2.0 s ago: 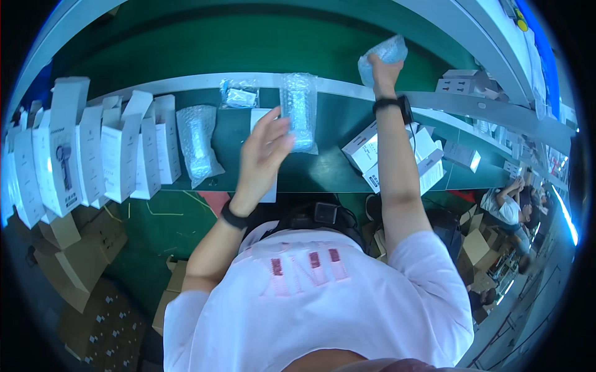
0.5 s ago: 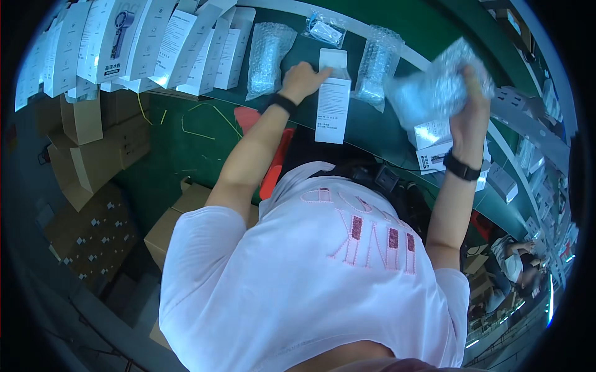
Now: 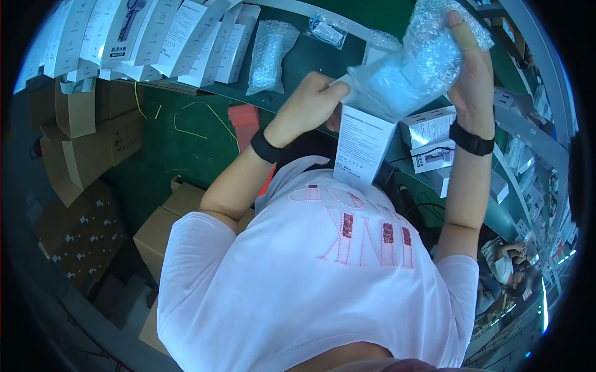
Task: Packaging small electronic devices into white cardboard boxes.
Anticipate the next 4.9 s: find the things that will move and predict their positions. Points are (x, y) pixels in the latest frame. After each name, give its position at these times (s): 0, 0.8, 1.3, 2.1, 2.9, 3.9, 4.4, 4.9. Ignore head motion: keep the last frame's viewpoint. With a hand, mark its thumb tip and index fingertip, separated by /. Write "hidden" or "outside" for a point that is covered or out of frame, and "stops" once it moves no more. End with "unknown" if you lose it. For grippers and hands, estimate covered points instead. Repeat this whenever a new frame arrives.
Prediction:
bubble-wrapped handheld fan: (419, 67) (299, 80) (406, 127) (225, 93) hidden hidden hidden hidden
white product box: (361, 144) (310, 140) (356, 152) (249, 108) (371, 141) (395, 194) (427, 211) (464, 203)
small plastic accessory packet: (327, 32) (327, 32) (327, 32) (327, 32) (442, 83) hidden hidden hidden
left hand: (347, 89)/(348, 106) (282, 94)/(290, 101) (359, 96)/(367, 102) (189, 97)/(214, 73) (378, 58)/(398, 74) (409, 198)/(435, 173) (445, 224)/(470, 190) (462, 116)/(440, 59)
right hand: (450, 23)/(436, 10) (316, 98)/(314, 62) (404, 152)/(421, 132) (368, 29)/(378, 10) (452, 94)/(456, 67) (446, 206)/(454, 179) (469, 226)/(469, 205) (488, 214)/(493, 207)

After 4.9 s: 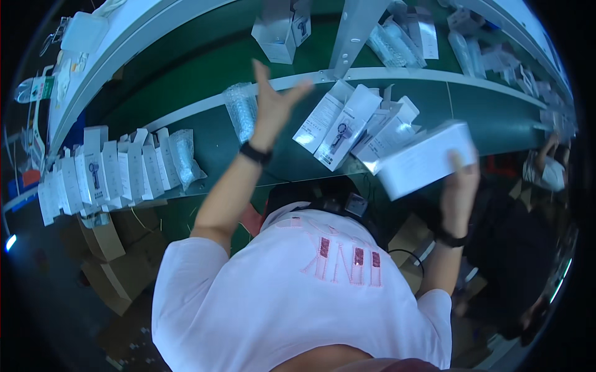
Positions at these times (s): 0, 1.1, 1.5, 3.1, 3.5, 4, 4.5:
white product box: (426, 160) (470, 112) stops
white product box: (279, 33) (289, 119) (313, 141) stops
group of open white product boxes: (354, 128) (357, 129) (368, 126) (387, 129) stops
white product box: hidden hidden hidden (445, 113) (445, 113) (418, 117) (463, 114)
left hand: (311, 90)/(264, 68) (313, 135)/(268, 107) (313, 128)/(261, 108) (413, 137)/(394, 90) (458, 160)/(449, 116) (439, 134)/(431, 126) (468, 95)/(458, 57)
right hand: (449, 149)/(456, 134) (405, 143)/(419, 135) (403, 119)/(423, 99) (420, 3)/outside (424, 98)/(433, 71) (451, 17)/(452, 11) (466, 87)/(473, 73)

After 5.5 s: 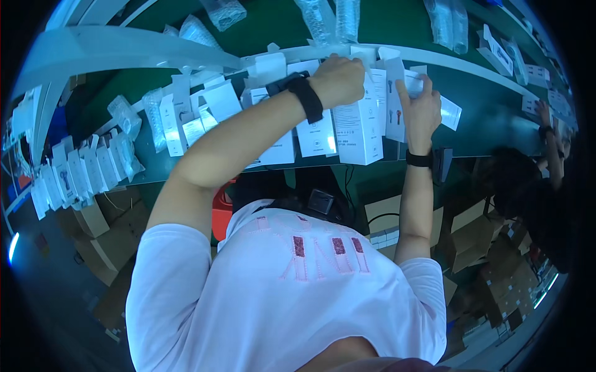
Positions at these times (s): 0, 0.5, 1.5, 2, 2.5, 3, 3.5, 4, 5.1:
white product box: (447, 112) (428, 103) hidden hidden hidden hidden hidden hidden hidden
white product box: (359, 126) (364, 111) stops
bubble-wrapped handheld fan: hidden hidden (216, 44) (215, 46) (159, 101) (141, 95) (136, 142) (141, 142) (125, 135)
bubble-wrapped handheld fan: (214, 33) (214, 33) (214, 33) (180, 53) (115, 91) (73, 148) (69, 148) (76, 152) (92, 113)
left hand: (354, 87)/(351, 73) (353, 205)/(372, 154) (163, 59)/(172, 49) (160, 70)/(160, 55) (105, 135)/(94, 119) (100, 147)/(95, 132) (90, 162)/(84, 167) (91, 167)/(106, 133) (83, 145)/(88, 128)
right hand: (397, 85)/(423, 79) (425, 107)/(429, 88) (193, 72)/(203, 42) (195, 68)/(205, 66) (108, 77)/(108, 69) (84, 158)/(78, 157) (78, 165)/(70, 160) (71, 155)/(66, 153) (112, 71)/(113, 52)

